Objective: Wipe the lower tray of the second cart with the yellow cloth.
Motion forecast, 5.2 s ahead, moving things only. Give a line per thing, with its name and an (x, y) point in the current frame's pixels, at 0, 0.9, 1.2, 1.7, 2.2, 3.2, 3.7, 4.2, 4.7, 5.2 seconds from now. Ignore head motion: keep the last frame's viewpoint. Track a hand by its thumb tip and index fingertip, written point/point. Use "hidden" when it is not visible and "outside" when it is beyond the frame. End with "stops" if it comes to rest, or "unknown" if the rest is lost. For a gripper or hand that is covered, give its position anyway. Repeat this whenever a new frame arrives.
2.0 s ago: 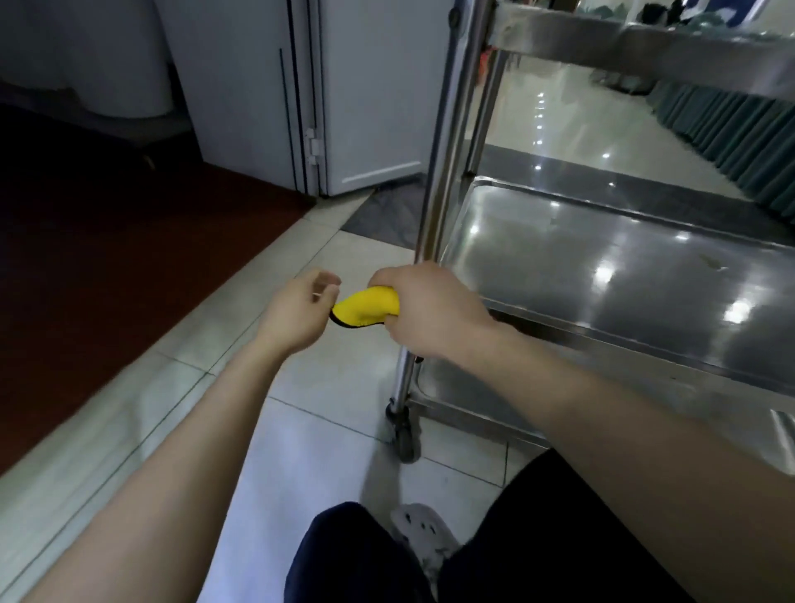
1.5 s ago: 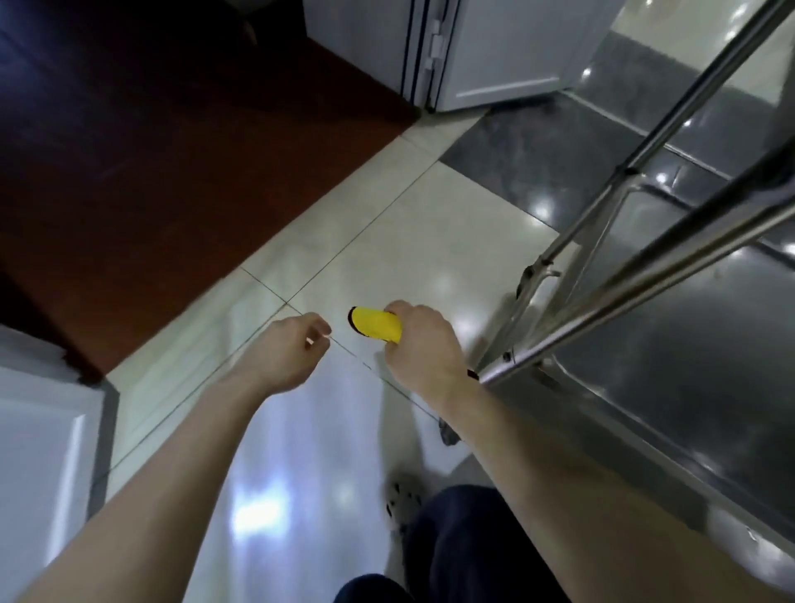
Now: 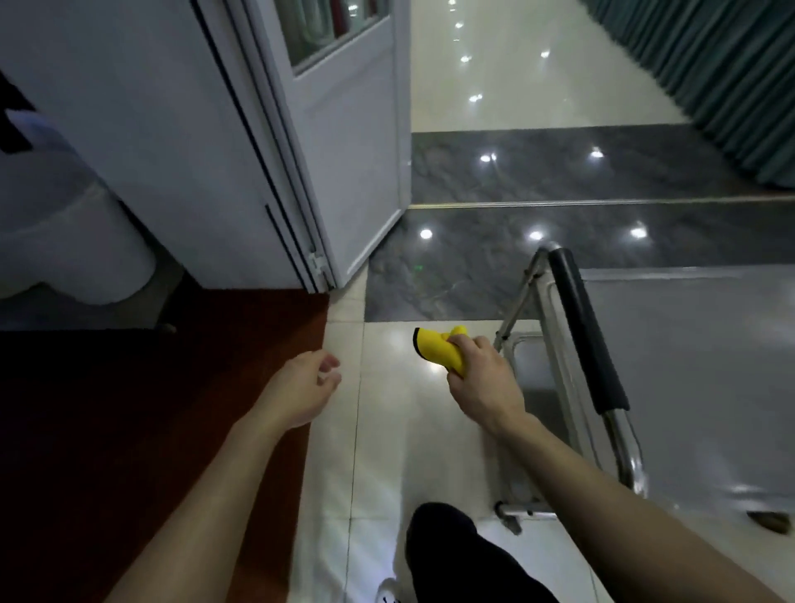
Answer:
yellow and black cleaning cloth: (441, 348) (509, 145) (546, 137) (636, 153) (699, 175) (720, 321) (720, 344) (716, 346) (727, 360) (768, 408)
left hand: (338, 372)/(339, 362) (499, 131)/(489, 146) (563, 125)/(556, 127) (661, 133)/(656, 128) (743, 167)/(756, 167) (739, 315)/(753, 332) (764, 324)/(775, 324) outside outside outside
right hand: (454, 370)/(451, 340) (501, 164)/(517, 145) (536, 138)/(563, 145) (620, 191)/(620, 188) (712, 192)/(696, 199) (695, 321)/(709, 337) (736, 339)/(729, 359) (745, 337)/(743, 369) (756, 354)/(754, 381) outside

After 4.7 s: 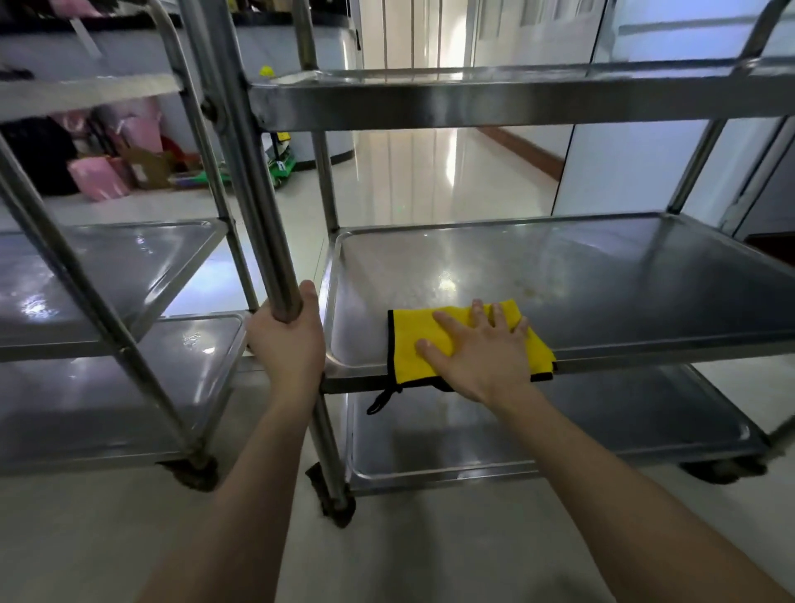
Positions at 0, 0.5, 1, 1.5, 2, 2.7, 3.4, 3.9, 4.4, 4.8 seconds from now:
yellow and black cleaning cloth: (465, 344) (422, 299) (363, 259) (437, 301) (506, 267) (378, 291) (425, 310) (476, 310) (513, 306) (545, 271)
left hand: (307, 281)/(303, 322) (299, 261)/(294, 281) (301, 255)/(297, 289) (304, 254)/(300, 280) (303, 262)/(305, 283) (311, 255)/(303, 280) (315, 256)/(309, 279) (317, 261)/(299, 278) (400, 305)/(401, 326) (421, 278)/(408, 289)
right hand: (421, 341)/(440, 310) (381, 296)/(403, 271) (322, 260)/(341, 242) (401, 304)/(412, 278) (467, 264)/(487, 248) (336, 303)/(341, 277) (402, 342)/(396, 290) (445, 336)/(444, 287) (488, 322)/(478, 286) (508, 275)/(514, 254)

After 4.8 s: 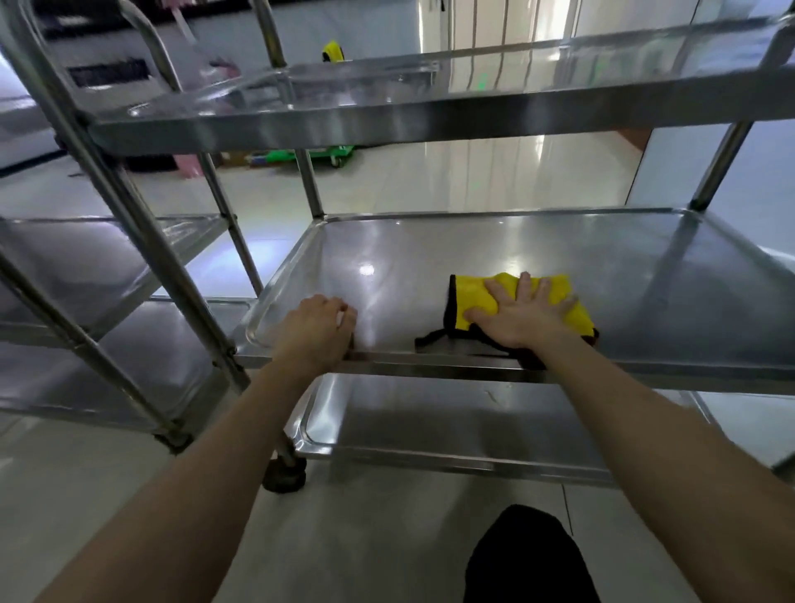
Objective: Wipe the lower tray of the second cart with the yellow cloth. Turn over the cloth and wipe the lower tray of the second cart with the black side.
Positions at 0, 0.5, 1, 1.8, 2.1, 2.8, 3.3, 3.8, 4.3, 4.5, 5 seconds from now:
yellow and black cleaning cloth: (518, 307) (490, 287) (624, 309) (727, 287) (574, 317) (733, 287) (578, 292) (568, 351) (395, 446) (387, 475) (374, 480)
left hand: (350, 308)/(345, 315) (398, 307)/(389, 305) (478, 294)/(466, 290) (487, 304)/(476, 307) (489, 306)/(477, 308) (491, 312)/(478, 311) (491, 309)/(479, 305) (487, 292)/(490, 287) (342, 403)/(343, 422) (363, 470)/(367, 459) (365, 488)/(370, 451)
right hand: (465, 309)/(492, 279) (457, 292)/(461, 264) (568, 296)/(607, 276) (681, 279)/(706, 261) (535, 320)/(546, 287) (685, 284)/(699, 261) (544, 299)/(547, 267) (530, 374)/(527, 332) (399, 405)/(396, 418) (378, 430)/(374, 444) (393, 451)/(396, 448)

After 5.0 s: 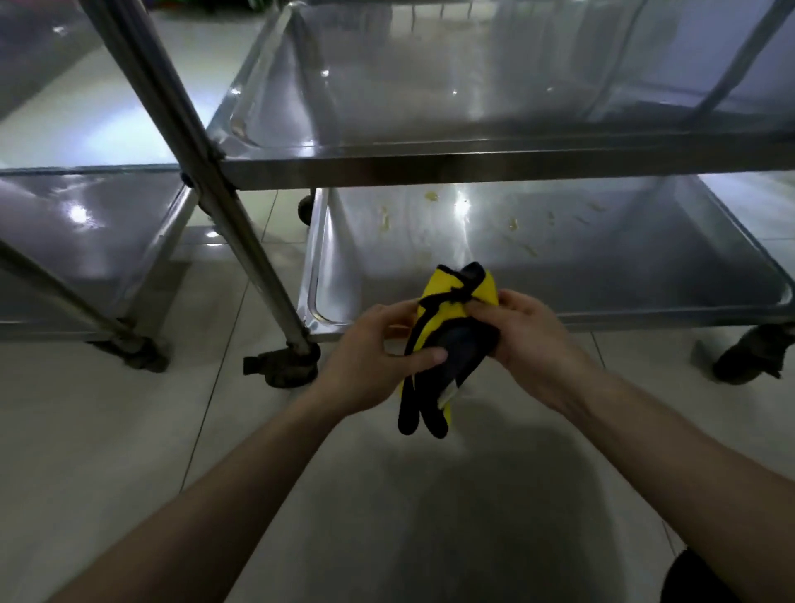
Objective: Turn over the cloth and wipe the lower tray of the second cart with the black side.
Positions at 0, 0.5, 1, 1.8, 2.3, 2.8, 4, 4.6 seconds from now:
yellow and black cleaning cloth: (445, 343) (436, 356) (449, 325) (455, 313) (447, 349) (447, 369) (408, 362) (425, 380)
left hand: (441, 351)/(433, 310) (426, 327)/(437, 331) (349, 261)/(342, 278) (350, 292)/(344, 273) (320, 276)/(323, 277) (330, 335)/(336, 285) (439, 340)/(412, 312) (372, 394)/(382, 375)
right hand: (468, 304)/(462, 305) (433, 337)/(448, 316) (540, 279)/(548, 250) (552, 283)/(536, 275) (570, 274)/(548, 286) (556, 334)/(545, 316) (449, 327)/(424, 330) (428, 333)/(441, 333)

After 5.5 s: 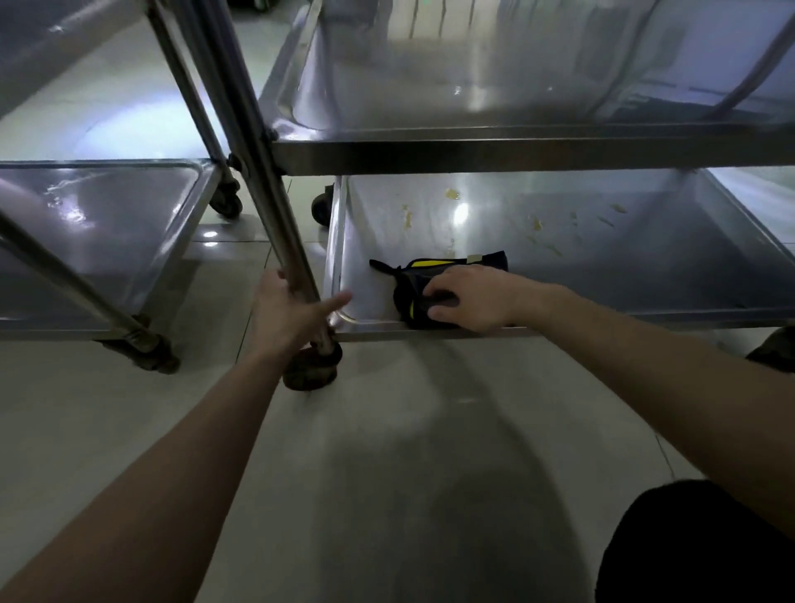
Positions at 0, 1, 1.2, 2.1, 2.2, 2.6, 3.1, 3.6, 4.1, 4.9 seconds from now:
yellow and black cleaning cloth: (445, 288) (420, 282) (454, 237) (388, 229) (377, 238) (383, 269) (385, 292) (510, 281) (510, 287) (511, 254)
left hand: (350, 290)/(311, 290) (310, 248)/(313, 284) (311, 249)/(314, 282) (314, 253)/(310, 288) (313, 253)/(316, 284) (314, 254)/(317, 285) (315, 254)/(318, 280) (316, 260)/(291, 273) (452, 276)/(445, 264) (458, 285)/(454, 270)
right hand: (429, 307)/(427, 292) (410, 301)/(399, 275) (431, 250)/(431, 230) (360, 243)/(358, 219) (349, 256)/(345, 235) (355, 283)/(348, 259) (361, 312)/(351, 288) (486, 297)/(487, 277) (470, 288)/(474, 262) (480, 259)/(478, 239)

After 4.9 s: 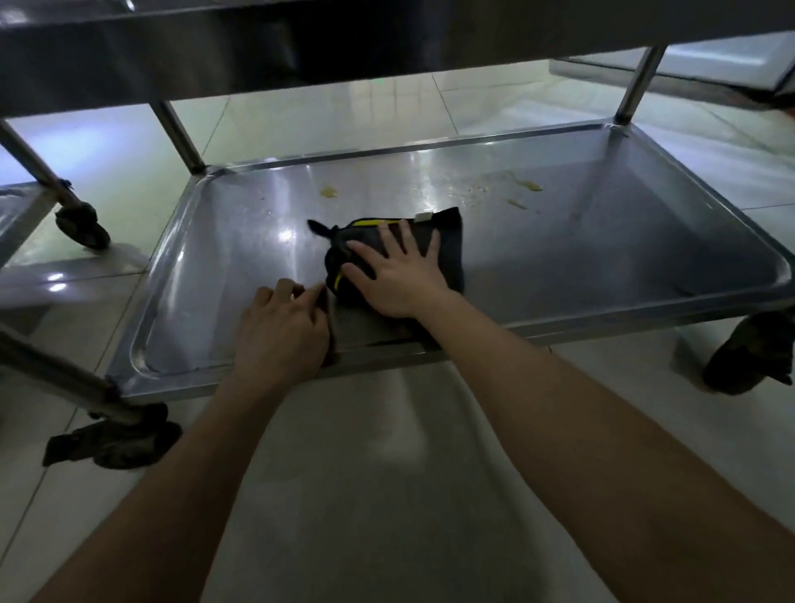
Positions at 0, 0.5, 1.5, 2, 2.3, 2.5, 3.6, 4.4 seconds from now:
yellow and black cleaning cloth: (395, 257) (481, 248) (466, 297) (650, 273) (661, 238) (543, 244) (570, 267) (534, 246)
left hand: (317, 306)/(319, 286) (316, 314)/(316, 286) (374, 305)/(375, 284) (472, 296)/(457, 292) (471, 293)/(457, 282) (469, 288)/(456, 281) (459, 295)/(442, 282) (459, 295)/(443, 284)
right hand: (348, 268)/(355, 242) (440, 245)/(450, 224) (407, 311)/(420, 270) (616, 281)/(599, 250) (601, 231)/(612, 207) (494, 260)/(494, 226) (539, 288)/(520, 254) (486, 270)/(482, 229)

